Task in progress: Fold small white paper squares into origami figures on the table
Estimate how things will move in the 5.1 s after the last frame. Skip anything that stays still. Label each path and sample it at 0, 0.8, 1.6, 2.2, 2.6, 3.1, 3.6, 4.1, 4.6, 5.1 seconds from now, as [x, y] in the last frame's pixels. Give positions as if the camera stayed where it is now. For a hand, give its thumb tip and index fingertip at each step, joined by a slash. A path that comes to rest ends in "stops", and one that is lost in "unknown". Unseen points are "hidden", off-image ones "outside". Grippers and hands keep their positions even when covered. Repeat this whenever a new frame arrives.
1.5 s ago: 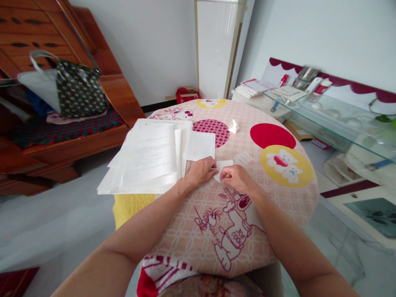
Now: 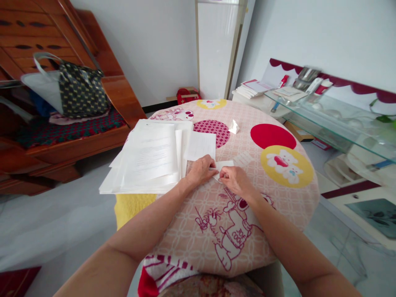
left hand: [214, 170]/[213, 170] [213, 169]/[212, 169] [215, 171]/[217, 172] [206, 171]/[216, 170] [211, 174]/[216, 171] [207, 172]/[216, 171] [213, 173]/[217, 171] [215, 181]/[221, 182] stops
right hand: [221, 178]/[219, 179] [221, 178]/[220, 185] [221, 178]/[220, 184] [222, 179]/[220, 184] [220, 180]/[213, 181] [229, 185]/[222, 189] [234, 171]/[229, 165] [236, 175]/[228, 173] [231, 173]/[228, 177] [221, 168]/[220, 171]

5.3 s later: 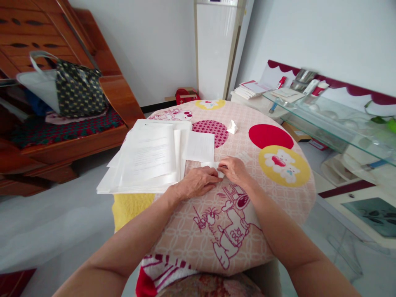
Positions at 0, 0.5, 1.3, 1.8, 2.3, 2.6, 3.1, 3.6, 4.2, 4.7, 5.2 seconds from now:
right hand: [220, 167]/[219, 171] [222, 168]/[220, 171] [221, 166]/[220, 169] [220, 166]/[220, 169] [220, 166]/[220, 169] [220, 166]/[220, 170] [219, 166]/[219, 169] [223, 173]/[221, 172] [231, 166]/[229, 166] [224, 169]/[224, 168] [225, 166]/[223, 161]

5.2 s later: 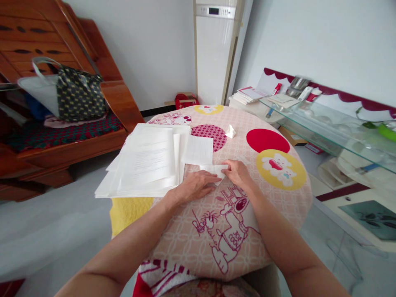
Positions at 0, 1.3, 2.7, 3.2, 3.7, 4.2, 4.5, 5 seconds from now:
left hand: [212, 187]/[221, 181] [207, 172]/[210, 166] [208, 172]/[212, 170] [208, 174]/[210, 177] [212, 179]/[212, 178] [212, 178]/[210, 179] [212, 178]/[210, 179] [210, 177]/[206, 180]
right hand: [223, 170]/[221, 164] [223, 170]/[221, 166] [220, 170]/[221, 176] [221, 175]/[220, 181] [224, 173]/[219, 177] [223, 170]/[221, 170] [235, 169]/[232, 170] [220, 171]/[217, 173]

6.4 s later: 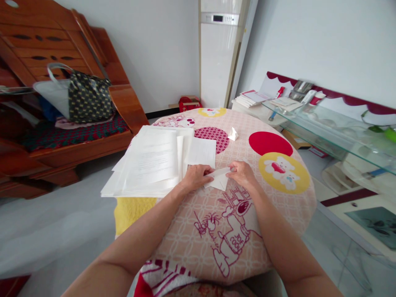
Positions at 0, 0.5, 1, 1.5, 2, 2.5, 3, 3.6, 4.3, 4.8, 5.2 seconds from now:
folded white paper: [219, 178] [221, 179] [221, 179] [223, 170] [221, 177] [219, 178] [218, 177] [218, 178] [218, 177] [218, 177] [221, 176]
left hand: [211, 178]/[214, 175] [213, 176]/[213, 178] [215, 175]/[218, 173] [214, 171]/[217, 171] [217, 185]/[217, 188] [212, 185]/[213, 188] [209, 179]/[207, 184] [210, 180]/[207, 182] [209, 179]/[207, 181] [209, 179]/[209, 180] [214, 183]/[224, 184]
right hand: [228, 175]/[228, 170] [228, 175]/[228, 172] [227, 174]/[229, 177] [232, 170]/[228, 171] [231, 183]/[226, 186] [230, 182]/[227, 187] [228, 177]/[228, 180] [228, 177]/[228, 179] [228, 178]/[228, 180] [227, 177]/[228, 179] [233, 175]/[232, 176]

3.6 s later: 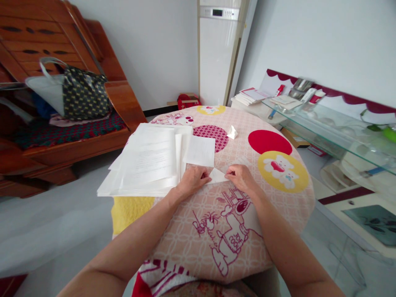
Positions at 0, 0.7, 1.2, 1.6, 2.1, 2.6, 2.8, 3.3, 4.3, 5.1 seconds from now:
folded white paper: [217, 177] [217, 176] [217, 176] [220, 175] [219, 174] [221, 176] [221, 175] [217, 175] [219, 173] [218, 165]
left hand: [208, 178]/[206, 181] [208, 178]/[206, 180] [208, 178]/[208, 179] [213, 182]/[222, 183] [214, 183]/[222, 185] [214, 182]/[223, 184] [214, 182]/[223, 184] [209, 183]/[211, 190] [216, 176]/[214, 173] [211, 171]/[218, 161]
right hand: [227, 176]/[227, 178] [227, 176]/[227, 178] [226, 176]/[227, 178] [232, 174]/[230, 175] [226, 180]/[222, 178] [238, 177]/[235, 178] [232, 174]/[229, 175] [225, 178]/[221, 178] [223, 171]/[225, 168] [217, 170]/[217, 171]

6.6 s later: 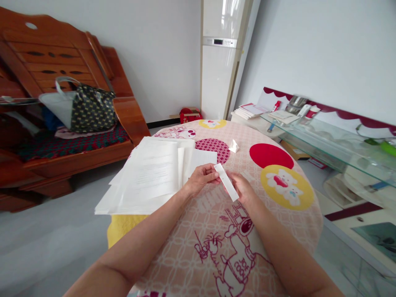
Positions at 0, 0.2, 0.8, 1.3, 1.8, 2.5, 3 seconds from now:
folded white paper: [226, 181] [226, 182] [227, 182] [226, 181] [221, 180] [218, 174] [220, 182]
left hand: [222, 174]/[220, 174] [222, 174]/[220, 174] [223, 174]/[221, 174] [223, 174]/[222, 175] [218, 174]/[214, 168] [217, 168]/[214, 173] [223, 178]/[219, 181]

